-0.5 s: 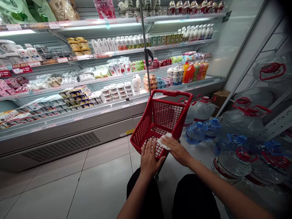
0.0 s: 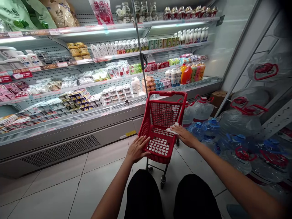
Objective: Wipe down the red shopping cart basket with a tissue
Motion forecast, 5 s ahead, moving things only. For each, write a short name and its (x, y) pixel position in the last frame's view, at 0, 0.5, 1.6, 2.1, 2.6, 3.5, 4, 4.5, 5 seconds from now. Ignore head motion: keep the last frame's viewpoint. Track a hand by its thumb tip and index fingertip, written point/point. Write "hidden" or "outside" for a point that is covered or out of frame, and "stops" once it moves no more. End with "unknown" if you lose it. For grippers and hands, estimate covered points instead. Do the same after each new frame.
red shopping cart: (162, 128) (162, 125) (167, 130) (171, 131) (176, 130) (171, 129) (174, 128) (169, 130) (165, 128)
white tissue: (173, 128) (178, 144) (195, 149) (193, 140) (166, 134) (189, 140) (171, 137) (198, 143) (188, 142)
left hand: (151, 153)/(150, 137) (165, 150)/(159, 135) (177, 158)/(178, 140) (170, 148)/(168, 132) (172, 146)/(168, 128) (167, 144)/(164, 131) (170, 145)/(164, 130) (172, 147)/(166, 132) (169, 146)/(165, 131)
right hand: (176, 133)/(169, 128) (177, 155)/(174, 143) (193, 158)/(190, 145) (190, 147)/(188, 135) (160, 146)/(156, 134) (191, 149)/(186, 137) (166, 145)/(163, 134) (199, 150)/(195, 138) (190, 147)/(184, 137)

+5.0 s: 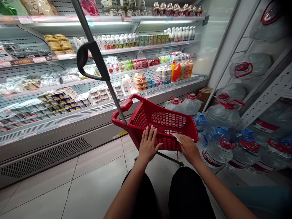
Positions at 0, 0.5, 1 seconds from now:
white tissue: (179, 138) (177, 145) (178, 144)
right hand: (181, 142)/(175, 133) (181, 155)/(172, 145) (187, 151)/(182, 142)

